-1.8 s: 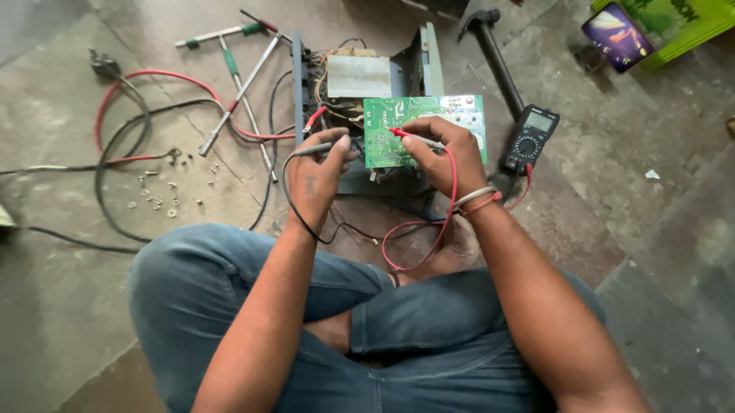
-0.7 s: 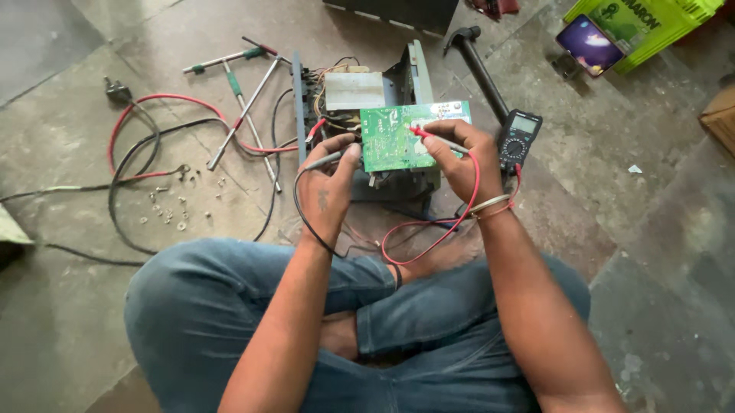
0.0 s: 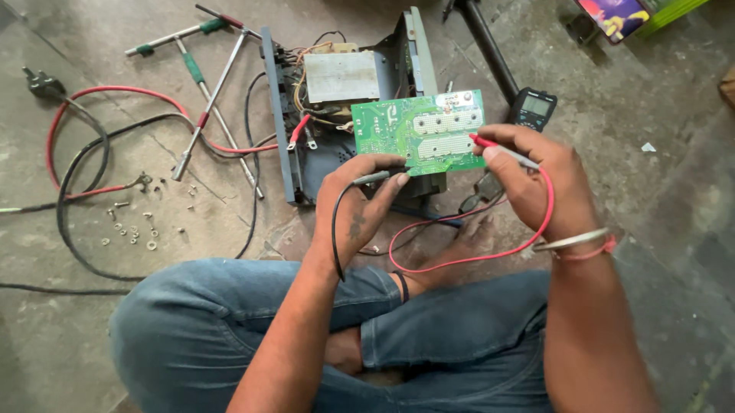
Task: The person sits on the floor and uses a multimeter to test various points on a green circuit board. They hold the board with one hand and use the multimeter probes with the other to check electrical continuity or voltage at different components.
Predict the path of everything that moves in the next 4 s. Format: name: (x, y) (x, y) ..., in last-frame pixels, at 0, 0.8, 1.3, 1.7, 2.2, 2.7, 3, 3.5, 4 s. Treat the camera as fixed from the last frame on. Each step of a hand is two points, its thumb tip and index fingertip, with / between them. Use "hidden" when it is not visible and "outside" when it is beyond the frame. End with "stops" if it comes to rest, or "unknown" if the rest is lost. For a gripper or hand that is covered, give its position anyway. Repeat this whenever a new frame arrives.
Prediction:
green circuit board: (418, 134) (425, 152) stops
red multimeter probe: (503, 151) (504, 186) (493, 191) (493, 190) (499, 190) (492, 192) stops
black multimeter probe: (379, 176) (413, 195) (403, 178) (410, 176) stops
left hand: (404, 177)/(400, 160) (432, 196)/(433, 176) (422, 183)/(422, 165) (429, 182)/(428, 164) stops
right hand: (490, 155)/(482, 139) (480, 186)/(480, 176) (473, 190)/(472, 180) stops

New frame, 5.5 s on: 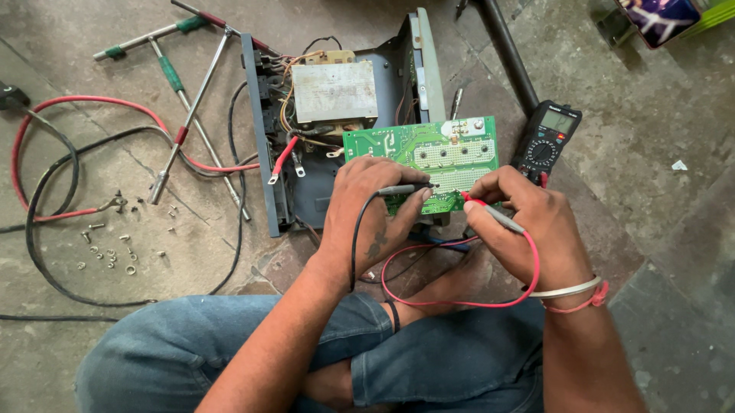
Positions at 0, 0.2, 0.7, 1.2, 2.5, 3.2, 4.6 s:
red multimeter probe: (493, 212) (491, 213) (491, 213) (488, 216) (492, 214) (475, 189) (471, 189)
black multimeter probe: (404, 189) (405, 190) (406, 189) (405, 189) (405, 188) (389, 173) (390, 174)
left hand: (426, 198)/(423, 181) (425, 198)/(422, 181) (425, 196)/(422, 179) (427, 196)/(421, 179) (427, 196)/(421, 179) (404, 178)/(405, 153) (408, 178)/(406, 154)
right hand: (472, 204)/(476, 191) (469, 208)/(476, 192) (469, 208)/(477, 192) (467, 210)/(477, 193) (469, 211)/(476, 194) (458, 195)/(464, 165) (454, 187)/(457, 167)

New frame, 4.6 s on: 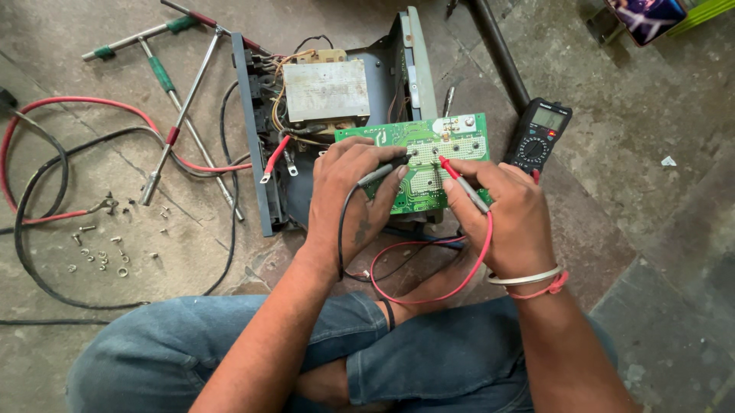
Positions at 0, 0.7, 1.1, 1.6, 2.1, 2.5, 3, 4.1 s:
red multimeter probe: (464, 185) (465, 182) (466, 182) (506, 162) (494, 173) (486, 172) (499, 152) (502, 129)
right hand: (447, 183)/(450, 162) (448, 178)/(452, 163) (448, 177)/(452, 162) (489, 161)/(489, 144) (478, 172)/(479, 155) (470, 165)/(474, 153) (473, 144)/(477, 142) (469, 129)/(471, 133)

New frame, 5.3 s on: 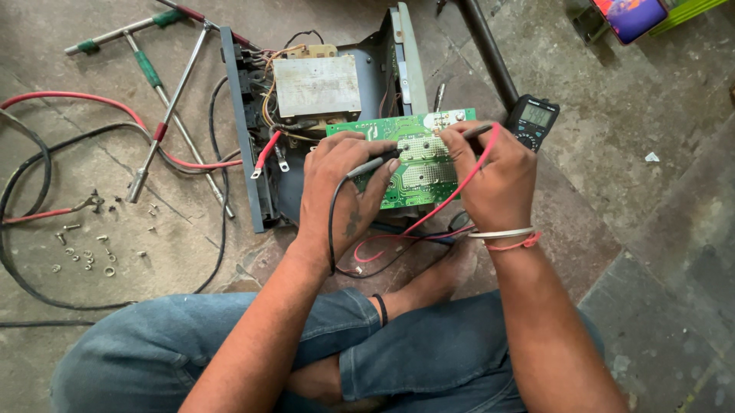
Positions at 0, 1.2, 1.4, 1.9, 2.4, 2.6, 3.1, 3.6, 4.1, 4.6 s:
red multimeter probe: (472, 131) hidden hidden hidden hidden hidden hidden hidden (390, 370) (384, 277)
right hand: (448, 131)/(455, 130) (426, 403)/(442, 393) outside/(436, 400) (434, 405)/(453, 396) outside/(413, 404) outside/(426, 407) outside/(430, 410) (439, 411)/outside (394, 393)/(382, 374) (383, 284)/(380, 257)

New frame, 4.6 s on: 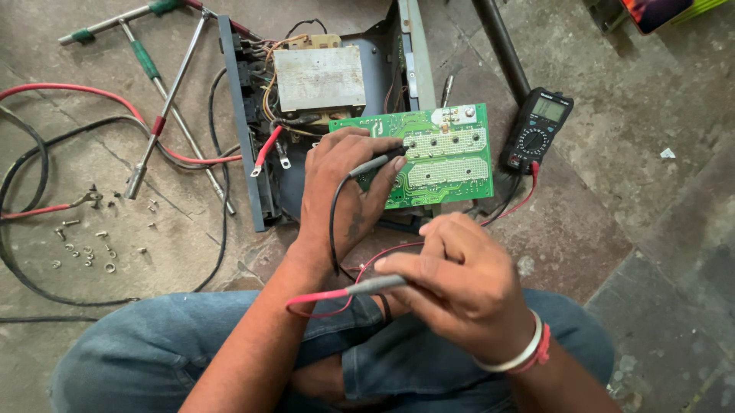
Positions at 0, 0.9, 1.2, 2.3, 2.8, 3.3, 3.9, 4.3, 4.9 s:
red multimeter probe: (388, 281) (466, 230) (458, 222) (458, 234) (525, 147) (519, 146) (507, 128) (467, 139) (495, 138)
right hand: (387, 288)/(384, 261) (459, 249)/(465, 243) (460, 240)/(470, 234) (447, 252)/(455, 245) (506, 145)/(499, 131) (497, 143)/(493, 130) (485, 128)/(491, 130) (456, 143)/(466, 128) (478, 136)/(480, 127)

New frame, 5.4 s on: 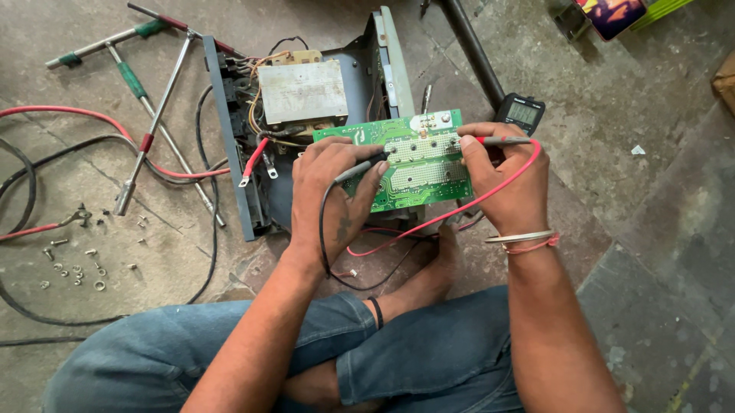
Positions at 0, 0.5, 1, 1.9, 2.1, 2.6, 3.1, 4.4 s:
black multimeter probe: (361, 168) (385, 178) stops
left hand: (383, 169)/(378, 148) (398, 180)/(402, 152) (399, 180)/(402, 152) (397, 177)/(398, 151) stops

